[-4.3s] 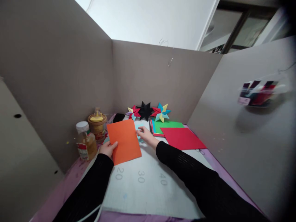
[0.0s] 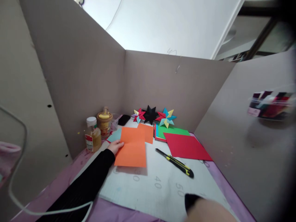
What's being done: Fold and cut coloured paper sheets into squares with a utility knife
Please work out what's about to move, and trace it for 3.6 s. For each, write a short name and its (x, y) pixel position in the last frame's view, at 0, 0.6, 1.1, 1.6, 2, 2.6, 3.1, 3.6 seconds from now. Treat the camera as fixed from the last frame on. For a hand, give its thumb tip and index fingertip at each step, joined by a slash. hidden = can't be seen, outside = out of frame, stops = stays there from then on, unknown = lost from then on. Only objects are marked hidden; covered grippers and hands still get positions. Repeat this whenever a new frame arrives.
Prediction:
orange paper sheet: (132, 147) (132, 159) (130, 161) (132, 161) (132, 162) (130, 149) (140, 141) (141, 147)
orange paper sheet: (147, 133) (147, 133) (145, 130) (144, 129) (143, 130) (130, 151) hidden hidden
left hand: (126, 143)/(125, 142) (129, 151)/(130, 143) (125, 153)/(128, 145) (126, 153)/(128, 145) (126, 153)/(128, 145) (129, 146)/(129, 142) (133, 141)/(132, 130) (135, 144)/(137, 142)
right hand: (168, 218)/(153, 198) (148, 162)/(139, 156) (140, 139)/(140, 137) (141, 141)/(136, 135) (139, 141)/(135, 135) (128, 166)/(124, 160) (149, 143)/(148, 137) (151, 143)/(151, 138)

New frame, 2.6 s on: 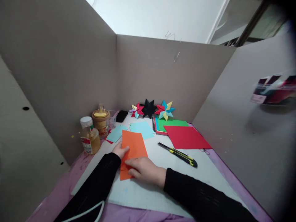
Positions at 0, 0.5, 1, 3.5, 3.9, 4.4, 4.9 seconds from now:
orange paper sheet: (133, 148) (144, 139) (145, 146) (153, 134) (146, 146) (168, 128) (150, 151)
light blue and green paper strips: (116, 134) (116, 134) (116, 134) (116, 134) (116, 134) (116, 134) (123, 131)
left hand: (131, 144)/(130, 140) (137, 140)/(133, 128) (138, 144)/(139, 140) (136, 132)/(131, 125) (144, 145)/(143, 141) (121, 133)/(118, 130) (122, 135)/(118, 134)
right hand: (133, 166)/(127, 160) (155, 141)/(152, 134) (157, 140)/(155, 134) (160, 144)/(158, 143) (157, 146)/(156, 147) (174, 136)/(176, 140) (158, 149)/(162, 150)

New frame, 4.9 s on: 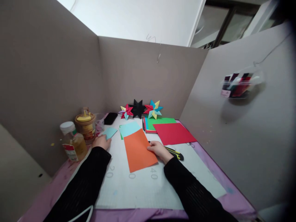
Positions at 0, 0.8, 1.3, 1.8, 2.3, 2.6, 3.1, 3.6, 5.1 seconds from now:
light blue and green paper strips: (109, 133) (110, 133) (110, 133) (110, 134) (110, 133) (110, 134) (108, 132) (106, 129) (103, 128)

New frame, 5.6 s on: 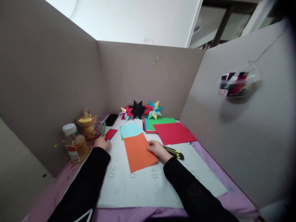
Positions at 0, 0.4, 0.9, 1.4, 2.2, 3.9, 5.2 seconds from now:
orange paper sheet: (140, 152) (140, 152) (140, 152) (138, 143) (137, 135) (138, 139) (138, 133)
red paper strip: (111, 134) (110, 133) (118, 129) (137, 152) (138, 152) (139, 149) (139, 151)
light blue and green paper strips: (104, 129) (104, 129) (105, 133) (107, 138) stops
left hand: (108, 140)/(106, 137) (107, 137)/(107, 138) (107, 131)/(108, 131) (130, 149)/(126, 148) (136, 149)/(137, 144) unknown
right hand: (147, 149)/(147, 146) (147, 149)/(147, 147) (147, 149)/(147, 146) (146, 149)/(146, 146) (145, 146)/(144, 138) (147, 144)/(145, 141) (145, 146)/(143, 143)

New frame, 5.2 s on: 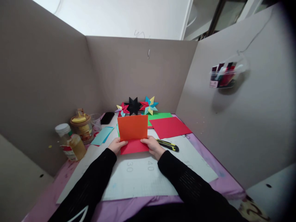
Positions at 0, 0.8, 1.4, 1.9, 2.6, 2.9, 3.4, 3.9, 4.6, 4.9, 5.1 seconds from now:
orange paper sheet: (133, 129) (133, 131) (133, 126) (131, 130) (132, 131) (127, 130) (125, 133) (124, 132) (126, 133) (128, 132) (132, 128)
left hand: (129, 142)/(131, 140) (122, 142)/(128, 136) (127, 137)/(128, 138) (129, 140)/(128, 135) (127, 138)/(125, 134) (132, 138)/(131, 134) (130, 137)/(129, 134) (127, 138)/(125, 135) (126, 136)/(126, 135) (119, 132)/(119, 131) (124, 136)/(123, 134)
right hand: (141, 142)/(139, 138) (146, 140)/(140, 134) (143, 134)/(143, 137) (143, 136)/(143, 130) (143, 135)/(145, 136) (139, 136)/(140, 137) (135, 140)/(134, 138) (131, 144)/(130, 141) (131, 144)/(134, 146) (136, 142)/(140, 144) (144, 134)/(146, 137)

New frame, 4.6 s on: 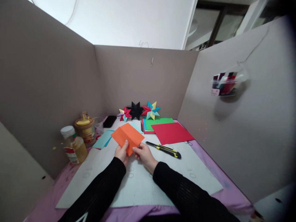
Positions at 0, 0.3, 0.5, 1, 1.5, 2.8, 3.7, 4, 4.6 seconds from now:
orange paper sheet: (128, 138) (131, 136) (135, 132) (135, 135) (133, 137) (138, 136) (131, 144) (135, 137) (138, 131)
red paper strip: hidden hidden hidden hidden hidden hidden (139, 139) (135, 147) (138, 141)
left hand: (128, 140)/(128, 139) (122, 136)/(122, 135) (127, 140)/(125, 138) (128, 143)/(129, 141) (125, 140)/(126, 136) (129, 145)/(129, 143) (127, 144)/(126, 144) (129, 145)/(128, 144) (130, 143)/(129, 141)
right hand: (133, 148)/(136, 150) (138, 147)/(141, 149) (146, 139)/(148, 142) (147, 139)/(144, 139) (145, 141)/(144, 143) (145, 140)/(144, 143) (151, 138)/(150, 138) (145, 143)/(143, 144) (145, 141)/(147, 134)

